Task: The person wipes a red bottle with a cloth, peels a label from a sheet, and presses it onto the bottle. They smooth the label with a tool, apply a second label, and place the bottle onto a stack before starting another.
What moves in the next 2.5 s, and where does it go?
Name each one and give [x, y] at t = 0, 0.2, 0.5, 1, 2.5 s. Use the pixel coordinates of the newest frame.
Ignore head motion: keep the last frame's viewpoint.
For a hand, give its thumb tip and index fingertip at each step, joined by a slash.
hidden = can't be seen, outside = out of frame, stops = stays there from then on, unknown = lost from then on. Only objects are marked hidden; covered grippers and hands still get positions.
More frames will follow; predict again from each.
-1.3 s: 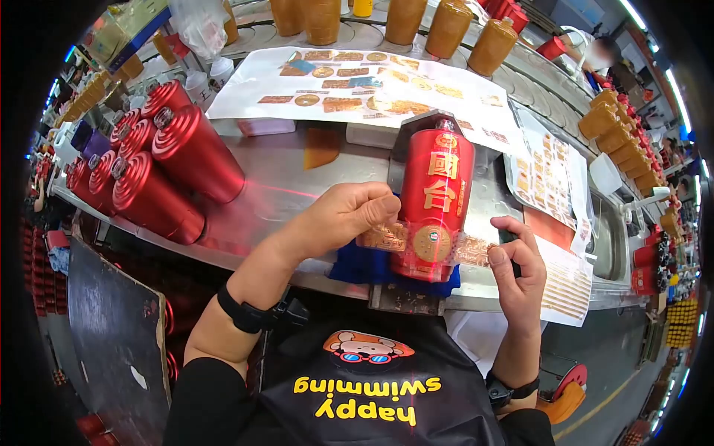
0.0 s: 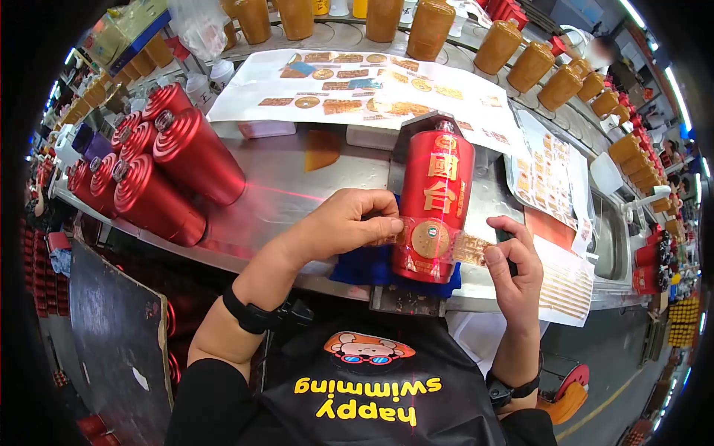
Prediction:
left hand: [401, 226]/[391, 233] [401, 226]/[391, 233] [402, 226]/[391, 233] [389, 223]/[383, 217] [394, 266]/[396, 256]
right hand: [486, 251]/[489, 259] [485, 250]/[488, 258] [484, 250]/[487, 257] [483, 246]/[484, 244] [457, 279]/[457, 270]

